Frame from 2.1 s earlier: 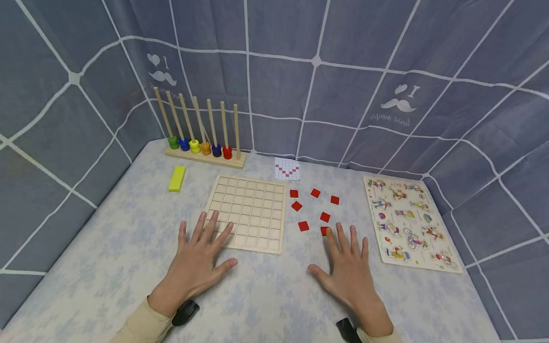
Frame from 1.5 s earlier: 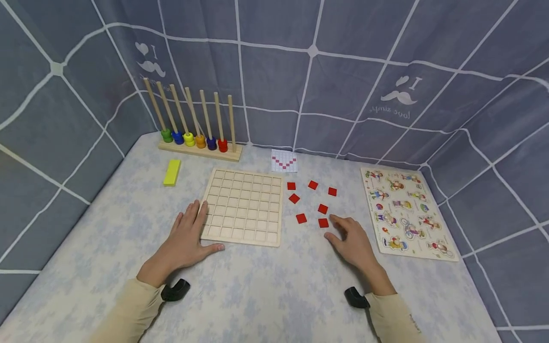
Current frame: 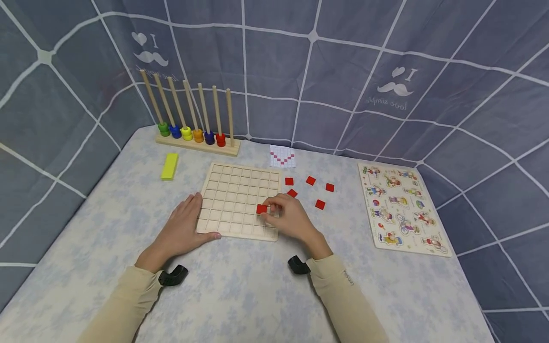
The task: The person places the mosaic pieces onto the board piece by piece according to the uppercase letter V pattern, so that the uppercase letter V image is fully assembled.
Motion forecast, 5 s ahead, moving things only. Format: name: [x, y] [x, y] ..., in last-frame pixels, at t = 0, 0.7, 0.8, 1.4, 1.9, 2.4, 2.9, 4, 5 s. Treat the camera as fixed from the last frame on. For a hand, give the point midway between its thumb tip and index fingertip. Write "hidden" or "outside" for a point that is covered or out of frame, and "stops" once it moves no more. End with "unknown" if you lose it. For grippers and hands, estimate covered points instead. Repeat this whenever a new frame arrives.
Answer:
red square mosaic tile: [262, 209] [238, 216] stops
red square mosaic tile: [299, 213] [299, 213] [299, 213] [299, 213] [299, 213] [299, 213] [299, 213] [290, 211] [230, 204]
right hand: [259, 213] [236, 219] [235, 219] [234, 218] [274, 205] [299, 213] [298, 214] [287, 214] [228, 206]

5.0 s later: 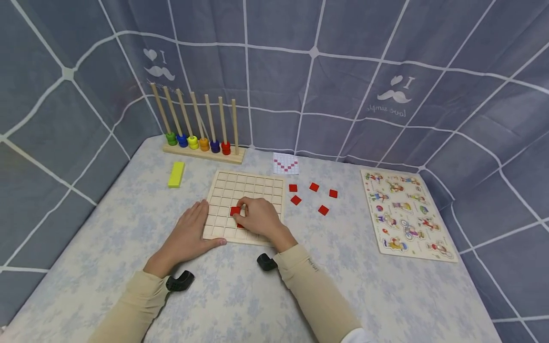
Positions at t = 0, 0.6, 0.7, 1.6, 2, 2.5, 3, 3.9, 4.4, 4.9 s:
red square mosaic tile: [323, 210] [323, 210] [323, 210] [323, 210] [324, 210] [323, 210] [324, 209] [236, 199] [224, 201] [224, 200]
right hand: [233, 212] [231, 212] [231, 212] [322, 211] [324, 212] [324, 214] [324, 213] [239, 202] [226, 202] [227, 202]

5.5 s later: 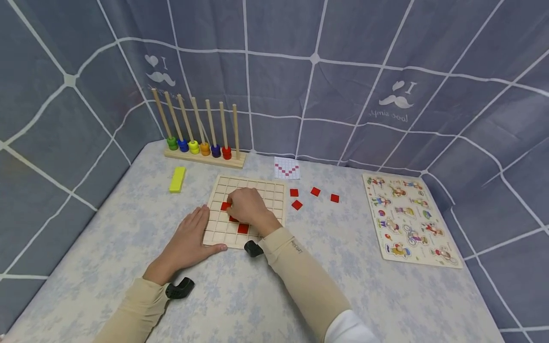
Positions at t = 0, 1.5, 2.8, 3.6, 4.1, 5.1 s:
red square mosaic tile: [297, 205] [297, 204] [254, 185] [219, 195] stops
right hand: [225, 206] [297, 208] [253, 188] [219, 195] [218, 195] [235, 186]

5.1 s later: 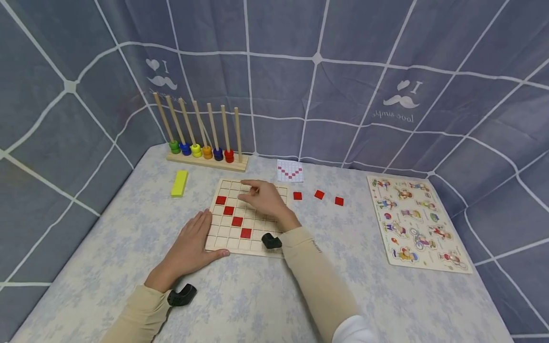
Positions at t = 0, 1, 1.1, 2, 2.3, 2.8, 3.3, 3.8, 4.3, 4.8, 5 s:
red square mosaic tile: [340, 201] [339, 200] [340, 201] [332, 198] [319, 197] [284, 205] [262, 221] stops
right hand: [238, 189] [338, 200] [338, 201] [329, 201] [316, 200] [282, 210] [260, 224] [256, 226] stops

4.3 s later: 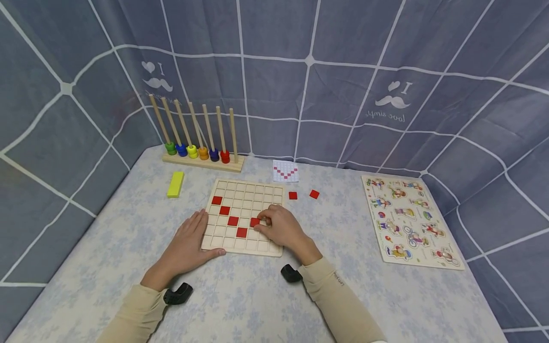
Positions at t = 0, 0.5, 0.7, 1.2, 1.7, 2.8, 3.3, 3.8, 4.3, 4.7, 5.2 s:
red square mosaic tile: [314, 193] [314, 193] [314, 193] [314, 194] [315, 194] [296, 200] [273, 211] [266, 215] stops
right hand: [253, 224] [251, 225] [250, 226] [286, 200] [314, 197] [296, 203] [273, 213] [265, 218] [267, 217] [265, 216] [267, 212]

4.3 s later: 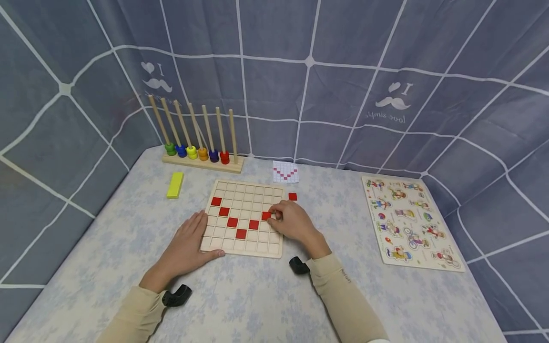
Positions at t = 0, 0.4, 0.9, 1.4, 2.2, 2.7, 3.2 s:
right hand: [266, 218] [265, 217] [267, 213] [295, 194] [292, 198] [291, 201] unknown

